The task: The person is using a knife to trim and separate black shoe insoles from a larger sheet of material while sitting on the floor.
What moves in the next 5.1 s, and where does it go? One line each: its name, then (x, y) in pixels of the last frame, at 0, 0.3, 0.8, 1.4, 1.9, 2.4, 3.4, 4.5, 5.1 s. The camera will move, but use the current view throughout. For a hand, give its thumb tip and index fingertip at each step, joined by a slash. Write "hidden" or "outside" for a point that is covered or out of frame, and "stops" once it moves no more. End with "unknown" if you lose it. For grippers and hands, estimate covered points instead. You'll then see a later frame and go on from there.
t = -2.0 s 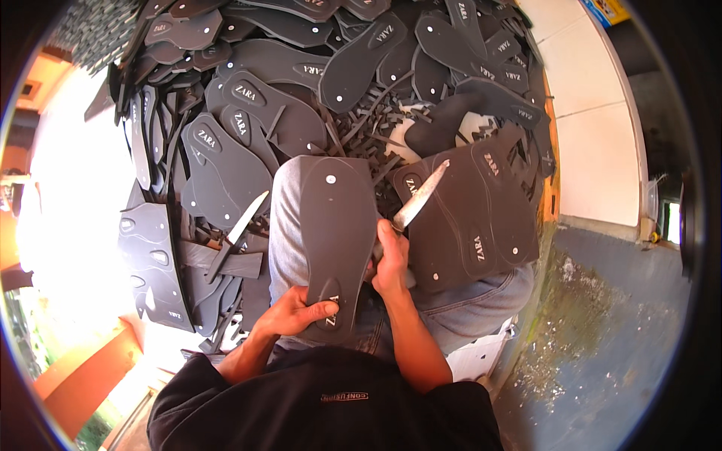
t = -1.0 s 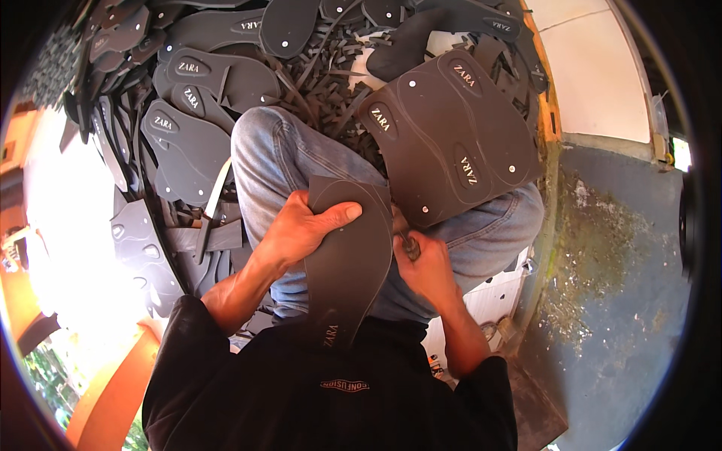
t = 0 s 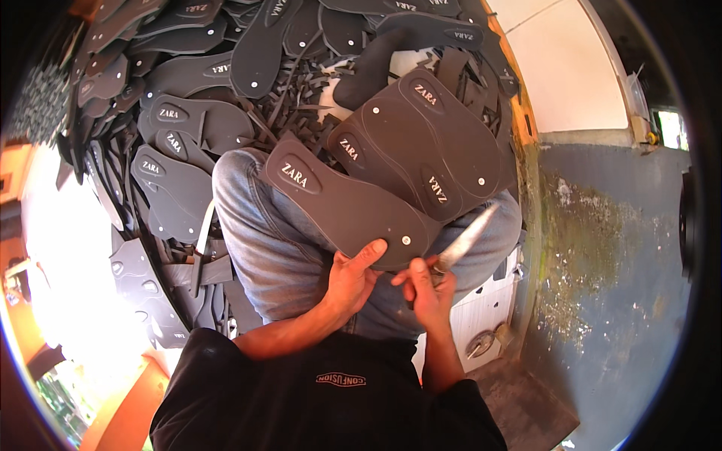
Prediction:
black ZARA insole: (350, 205) (355, 223) (350, 227) (333, 242) (306, 285) (317, 291) (329, 191) (305, 213) hidden
knife with worn brown handle: (453, 253) (453, 273) (433, 279) (435, 238) (395, 266) (378, 257) (439, 247) (430, 218) (403, 231)
left hand: (377, 243)/(383, 228) (382, 245)/(390, 237) (373, 252)/(381, 243) (357, 276)/(363, 265) (291, 202)/(305, 208) (326, 225)/(337, 228) (375, 215)/(381, 206) (356, 266)/(360, 254) (184, 220)/(177, 214)
right hand: (424, 256)/(420, 270) (432, 278)/(439, 298) (421, 289)/(428, 304) (407, 258)/(402, 270) (374, 278)/(388, 290) (366, 262)/(381, 272) (420, 255)/(429, 274) (406, 227)/(406, 239) (388, 229)/(395, 232)

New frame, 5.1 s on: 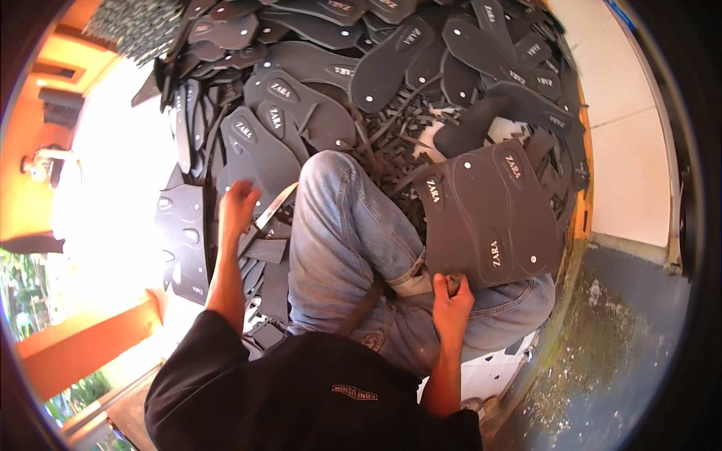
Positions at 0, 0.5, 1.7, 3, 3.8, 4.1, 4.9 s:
knife with worn brown handle: (453, 280) (415, 265) (409, 243) (404, 234) (386, 230) (413, 233) (417, 226)
shiny knife with black handle: (262, 220) (267, 220) (330, 230) (338, 217) (370, 228) (347, 227) (271, 199)
left hand: (257, 192)/(251, 183) (254, 237)/(246, 229) (317, 249)/(320, 257) (325, 238)/(322, 237) (335, 248)/(327, 234) (332, 248)/(331, 261) (267, 223)/(262, 217)
right hand: (442, 273)/(446, 278) (404, 271)/(407, 267) (397, 257)/(396, 261) (405, 259)/(396, 267) (399, 255)/(387, 266) (411, 251)/(411, 254) (417, 257)/(410, 264)

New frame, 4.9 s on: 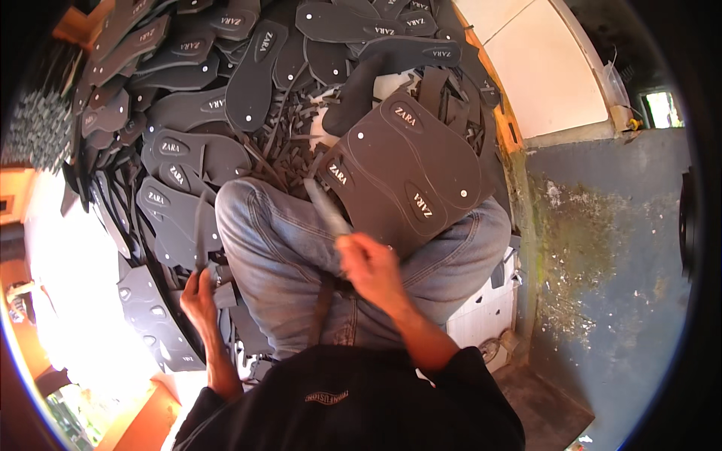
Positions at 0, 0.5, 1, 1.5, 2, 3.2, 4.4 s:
black sheet of uncut insoles: (403, 169) (403, 169) (391, 176) (353, 191) (356, 196) (337, 197) (353, 207)
knife with worn brown handle: (332, 216) (451, 270) (451, 259) (404, 286) (398, 293) hidden hidden
left hand: (209, 273)/(204, 270) (364, 251)/(364, 248) (377, 227)/(376, 220) (339, 248)/(343, 243) (335, 251)/(341, 245) (320, 256)/(329, 254) (319, 247)/(329, 244)
right hand: (344, 246)/(342, 255) (429, 275)/(437, 265) (419, 282)/(427, 275) (396, 311)/(400, 307) (395, 316)/(396, 310) (367, 265)/(366, 249) (368, 268)/(367, 251)

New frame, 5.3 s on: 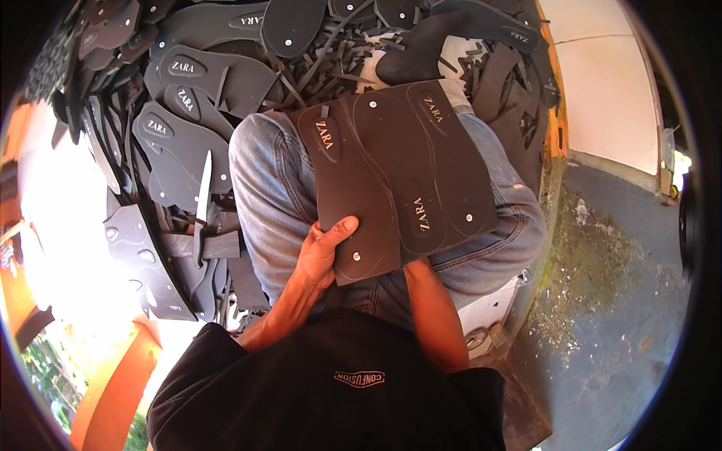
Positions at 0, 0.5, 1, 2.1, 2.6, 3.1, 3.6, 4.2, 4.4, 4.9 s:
black ZARA insole: hidden (304, 234) (288, 204) (355, 279) (382, 163) (383, 200) (339, 200) (343, 240) (345, 269) (362, 280)
black sheet of uncut insoles: (397, 178) (440, 147) stops
knife with worn brown handle: hidden (378, 104) (433, 219) (438, 151) (505, 216) (445, 273) (446, 199) (414, 256) (408, 257) (411, 225)
left hand: (353, 217)/(360, 211) (285, 280)/(299, 267) (186, 195)/(199, 175) (368, 209)/(370, 205) (420, 205)/(421, 183) (415, 231)/(417, 215) (363, 242)/(369, 231) (311, 167)/(321, 169) (340, 192)/(350, 197) (384, 221)/(385, 218)
right hand: (374, 186)/(380, 174) (352, 117)/(340, 135) (394, 239)/(397, 242) (400, 187)/(402, 198) (454, 226)/(448, 244) (435, 272)/(439, 285) (419, 232)/(411, 238) (387, 285)/(398, 293) (392, 259)/(406, 269) (396, 227)/(407, 232)

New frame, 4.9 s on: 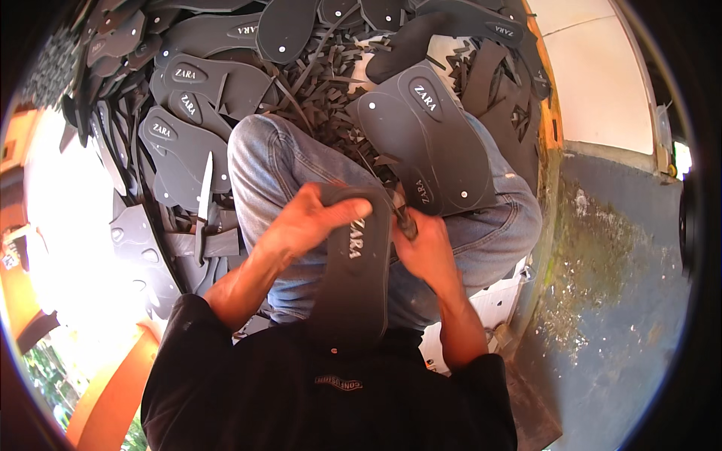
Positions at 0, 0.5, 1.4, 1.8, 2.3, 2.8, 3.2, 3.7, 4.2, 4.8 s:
black ZARA insole: (353, 268) (368, 174) (358, 188) (352, 186) (339, 151) hidden hidden hidden hidden hidden
black sheet of uncut insoles: (424, 140) (424, 140) (424, 140) (424, 140) (424, 140) (416, 143) (412, 149) (396, 151) (372, 158) (374, 161)
knife with worn brown handle: (403, 216) (521, 166) (434, 265) (434, 264) (466, 214) (459, 219) (469, 230) (521, 202) (447, 214) (422, 257)
left hand: (372, 208)/(375, 208) (360, 176)/(374, 176) (395, 219)/(401, 220) (390, 224)/(393, 223) (375, 208)/(363, 183) (363, 100)/(349, 84) (364, 107)/(358, 107) (293, 107)/(310, 122) (368, 179)/(373, 176) (364, 172)/(371, 179)
right hand: (388, 218)/(400, 224) (475, 165)/(462, 177) (424, 264)/(431, 281) (423, 268)/(429, 279) (438, 224)/(440, 238) (440, 218)/(439, 232) (450, 221)/(446, 234) (490, 208)/(479, 196) (413, 230)/(408, 238) (414, 277)/(425, 289)

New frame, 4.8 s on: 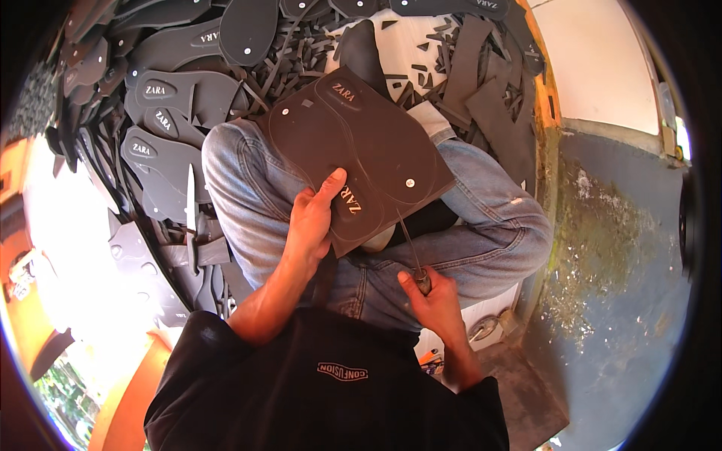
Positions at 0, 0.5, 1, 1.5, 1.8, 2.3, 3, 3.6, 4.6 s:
knife with worn brown handle: (412, 254) (417, 252) (409, 241) (404, 233) (402, 230) (397, 226) hidden hidden hidden
right hand: (404, 275)/(417, 286) (406, 270)/(418, 285) (405, 258)/(413, 271) (401, 243)/(408, 249) (398, 236)/(403, 240) (388, 226)/(393, 229) (363, 211)/(370, 191) (348, 195)/(357, 174) (348, 174)/(356, 159)

